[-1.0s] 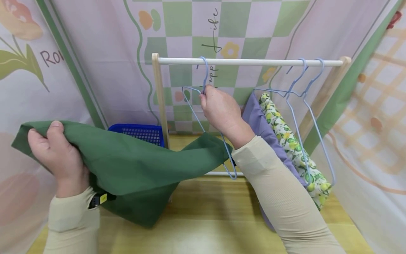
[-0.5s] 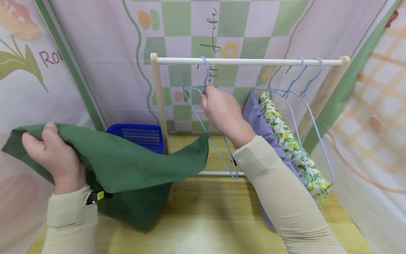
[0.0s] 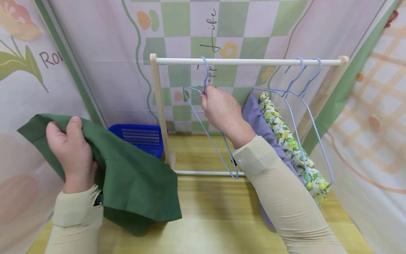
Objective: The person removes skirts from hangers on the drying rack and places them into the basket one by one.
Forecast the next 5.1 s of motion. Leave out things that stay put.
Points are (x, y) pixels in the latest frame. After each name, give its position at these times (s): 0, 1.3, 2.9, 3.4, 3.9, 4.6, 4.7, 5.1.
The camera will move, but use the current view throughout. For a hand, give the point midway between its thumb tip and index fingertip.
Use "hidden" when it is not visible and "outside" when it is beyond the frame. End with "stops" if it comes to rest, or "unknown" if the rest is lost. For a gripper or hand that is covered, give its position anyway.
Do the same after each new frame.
dark green skirt: (121, 173) (137, 176) (141, 179) (143, 181) (143, 182) (144, 179) stops
left hand: (81, 122) (133, 118) (153, 121) (154, 127) (153, 128) (154, 127) (153, 130) (159, 125)

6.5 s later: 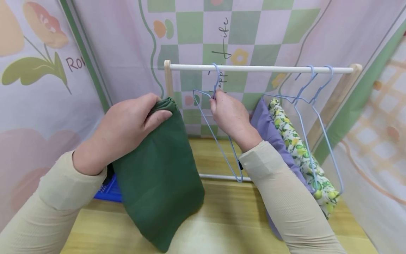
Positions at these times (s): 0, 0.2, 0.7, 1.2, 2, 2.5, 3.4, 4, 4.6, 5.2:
dark green skirt: (160, 175) (153, 178) (154, 180) (161, 176) (161, 163) (156, 167) (160, 141) (146, 152) (138, 155) (135, 158)
left hand: (168, 117) (173, 127) (167, 135) (163, 125) (158, 112) (154, 106) (147, 84) (120, 101) (101, 110) (93, 113)

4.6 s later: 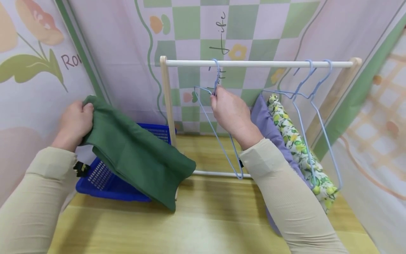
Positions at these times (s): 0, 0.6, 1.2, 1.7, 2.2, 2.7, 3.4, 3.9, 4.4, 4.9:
dark green skirt: (136, 153) (133, 156) (125, 157) (126, 163) (131, 169) (124, 161) (119, 140) (118, 125) (110, 137) (114, 148)
left hand: (97, 108) (90, 111) (81, 116) (87, 126) (106, 131) (93, 119) (87, 90) (85, 66) (67, 82) (77, 99)

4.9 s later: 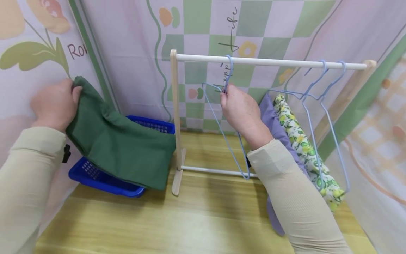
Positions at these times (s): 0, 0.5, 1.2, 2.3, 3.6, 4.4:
dark green skirt: (119, 141) (122, 150) (121, 147) (124, 157) (126, 165) (127, 159)
left hand: (84, 91) (96, 110) (97, 105) (130, 130) (156, 150) (165, 141)

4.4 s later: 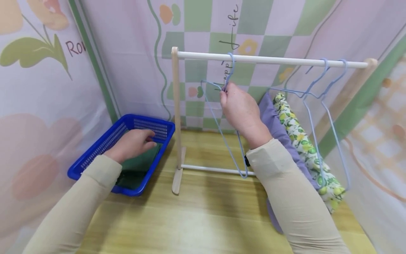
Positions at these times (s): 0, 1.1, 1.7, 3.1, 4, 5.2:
light blue wire hanger: (226, 124) (225, 123) (225, 123) (227, 122) (237, 127) (234, 128)
left hand: (165, 140) (179, 126) (182, 124) (188, 119) stops
right hand: (231, 93) (230, 93) (231, 93) (231, 95) (242, 89) (262, 86)

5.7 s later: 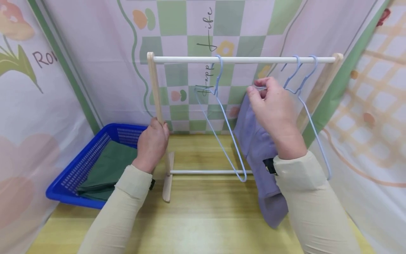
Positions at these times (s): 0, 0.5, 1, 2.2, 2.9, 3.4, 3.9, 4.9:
purple skirt on blue hanger: (261, 154) (266, 156) (266, 157) (259, 156) (255, 153) (248, 154) (245, 158) (228, 160)
right hand: (261, 85) (292, 96) (293, 105) (276, 103) (276, 110) (273, 101) (262, 101) (243, 102)

